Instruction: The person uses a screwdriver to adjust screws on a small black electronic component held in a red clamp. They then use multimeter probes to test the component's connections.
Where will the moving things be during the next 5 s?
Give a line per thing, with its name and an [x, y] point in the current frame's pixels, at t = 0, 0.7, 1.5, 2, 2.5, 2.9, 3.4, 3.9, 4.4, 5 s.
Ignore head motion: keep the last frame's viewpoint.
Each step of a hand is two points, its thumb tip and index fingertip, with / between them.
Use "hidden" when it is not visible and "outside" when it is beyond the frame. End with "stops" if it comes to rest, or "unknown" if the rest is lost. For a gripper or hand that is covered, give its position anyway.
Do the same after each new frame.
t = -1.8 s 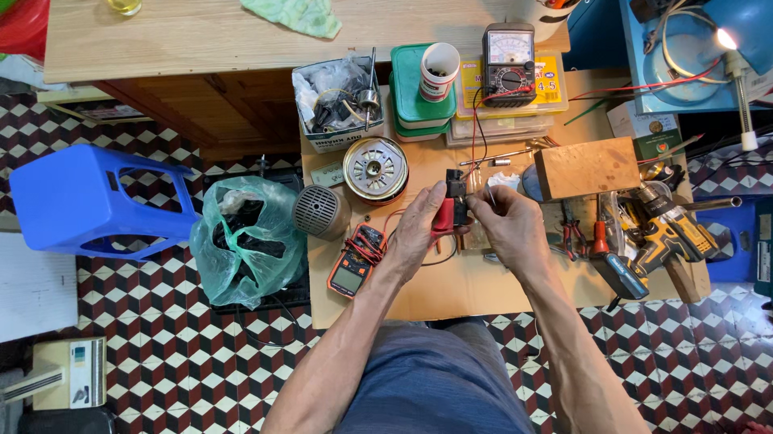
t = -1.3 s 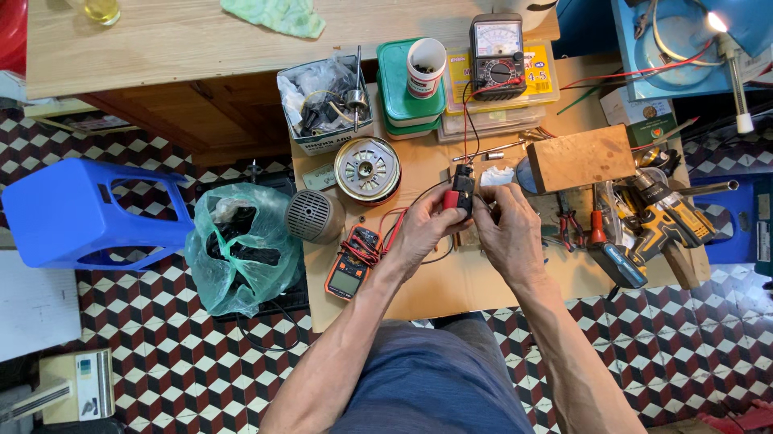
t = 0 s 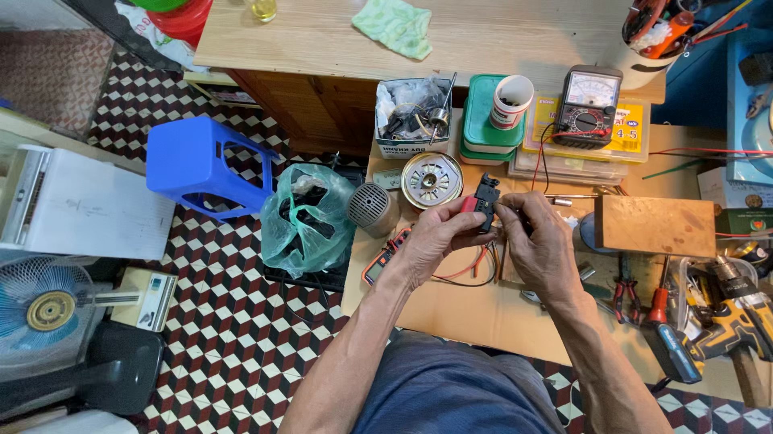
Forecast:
black trigger switch with red button: [482, 203] [553, 206] [619, 224] [636, 218] [619, 220] [622, 220] [629, 218] [635, 217] [633, 218] [620, 221]
left hand: [478, 214]/[491, 207] [552, 217]/[560, 209] [617, 234]/[624, 233] [638, 230]/[642, 228] [623, 231]/[623, 227] [630, 228]/[632, 228] [633, 227]/[636, 226] [638, 228]/[640, 226] [636, 229]/[639, 228] [630, 232]/[628, 231]
right hand: [499, 210]/[503, 205] [575, 212]/[568, 207] [639, 233]/[638, 229] [656, 228]/[654, 224] [648, 227]/[647, 220] [642, 226]/[640, 225] [650, 225]/[647, 223] [657, 226]/[656, 222] [655, 226]/[656, 222] [651, 222]/[641, 232]

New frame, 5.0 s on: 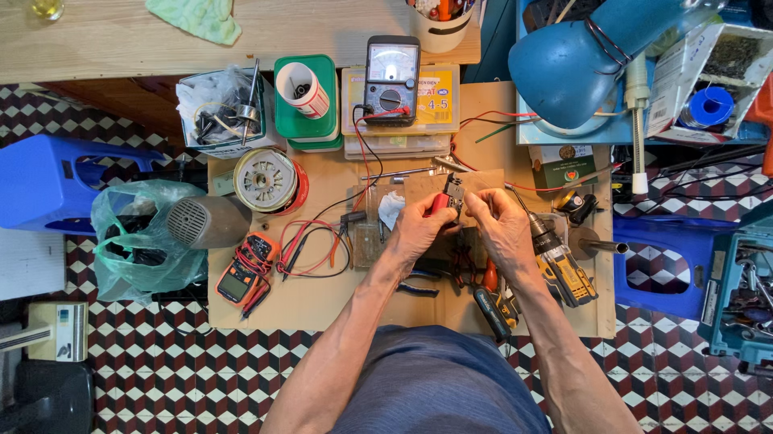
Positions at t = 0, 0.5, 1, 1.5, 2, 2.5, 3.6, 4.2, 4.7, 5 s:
small blue-handled screwdriver: hidden hidden [485, 245] [485, 243] [483, 242] [481, 241] hidden hidden [483, 206] [479, 206]
left hand: [454, 210]/[459, 206] [451, 218]/[445, 186] [449, 217]/[443, 185] [451, 215]/[444, 183] [451, 215]/[447, 182] [452, 214]/[447, 183] [441, 207]/[433, 188] [442, 207]/[436, 188] [451, 210]/[445, 183] [452, 210]/[445, 182]

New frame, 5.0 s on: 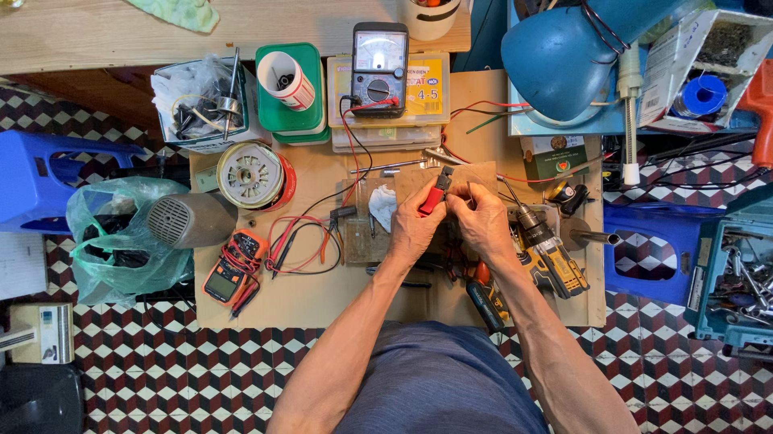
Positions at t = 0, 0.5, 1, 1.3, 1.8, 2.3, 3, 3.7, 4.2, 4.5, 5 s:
small blue-handled screwdriver: [471, 200] [473, 202] [494, 199] [487, 210] [469, 213] [471, 213] [465, 211] [461, 205] stops
right hand: [453, 198]/[453, 197] [454, 198]/[456, 203] [473, 200]/[476, 190] [489, 210]/[478, 199] [470, 221]/[466, 206] [468, 217]/[465, 203] [469, 211]/[465, 213] [464, 206]/[466, 208] stops

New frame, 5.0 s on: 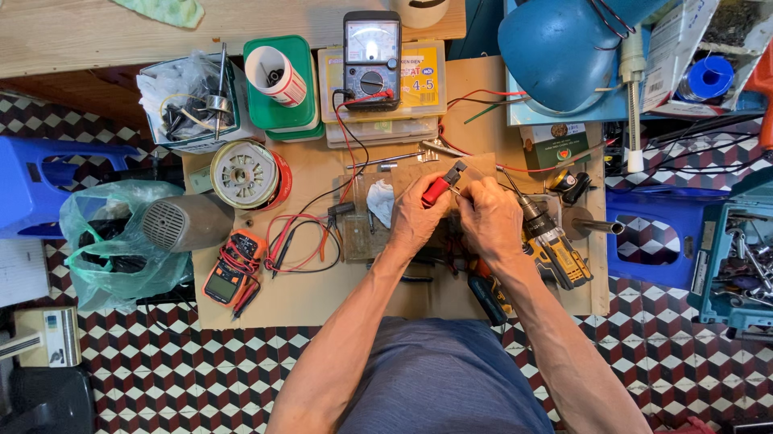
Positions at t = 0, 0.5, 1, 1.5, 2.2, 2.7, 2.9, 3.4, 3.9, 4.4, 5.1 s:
small blue-handled screwdriver: [460, 194] [459, 192] [461, 193] [478, 199] hidden hidden hidden hidden hidden hidden hidden
left hand: [447, 192]/[441, 173] [449, 193]/[443, 172] [449, 195]/[443, 175] [447, 193]/[443, 174] [448, 195]/[442, 176] [459, 196]/[453, 173] [462, 197]/[458, 171] [453, 202]/[449, 180] [450, 200]/[445, 180] stops
right hand: [460, 199]/[466, 199] [459, 196]/[464, 195] [460, 196]/[466, 195] [462, 189]/[469, 189] [454, 188]/[458, 191] [476, 188]/[475, 185] [474, 190]/[468, 195] [464, 198]/[469, 194] [460, 194]/[465, 194] stops

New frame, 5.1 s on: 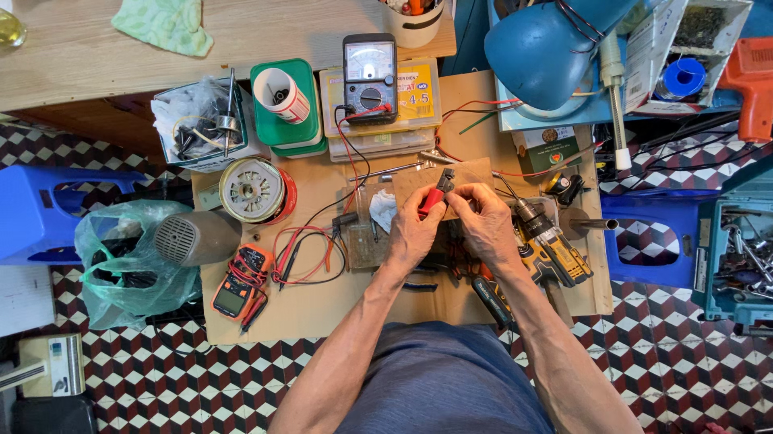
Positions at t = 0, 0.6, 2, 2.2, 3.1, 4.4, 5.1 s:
black trigger switch with red button: [438, 192] [439, 192] [408, 200] [398, 203] [432, 186] [455, 162] [454, 162]
left hand: [440, 202]/[435, 187] [441, 203]/[435, 188] [405, 208]/[405, 193] [395, 211]/[399, 197] [423, 184]/[434, 180] [453, 178]/[455, 161] [451, 171]/[457, 158]
right hand: [450, 198]/[454, 197] [450, 197]/[455, 195] [471, 198]/[479, 193] [471, 192]/[476, 190] [488, 216]/[476, 221] [464, 171]/[472, 153] [472, 172]/[469, 164]

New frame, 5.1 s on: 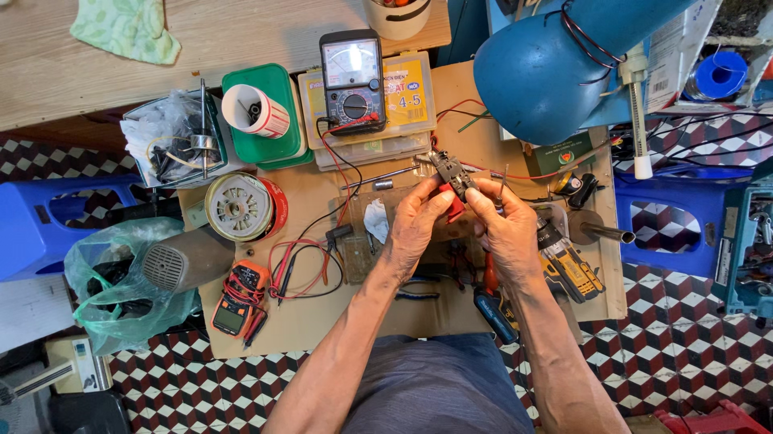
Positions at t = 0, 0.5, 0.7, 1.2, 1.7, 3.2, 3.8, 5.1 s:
black trigger switch with red button: [452, 182] [451, 184] [451, 183] [450, 180] [454, 177] [444, 179] [449, 160] [454, 168]
small blue-handled screwdriver: [500, 200] [500, 200] [502, 200] [490, 211] [487, 212] [495, 207] [495, 196] [488, 188]
left hand: [447, 195]/[455, 175] [442, 186]/[452, 176] [441, 185]/[453, 177] [438, 183]/[448, 167] [445, 181]/[459, 171] [423, 159]/[439, 163] [442, 156]/[445, 133] [471, 183]/[449, 152]
right hand: [471, 196]/[469, 182] [472, 195]/[473, 181] [472, 194]/[473, 181] [457, 205]/[470, 181] [453, 206]/[468, 178] [481, 203]/[478, 181] [490, 194]/[484, 172] [480, 167]/[470, 157]

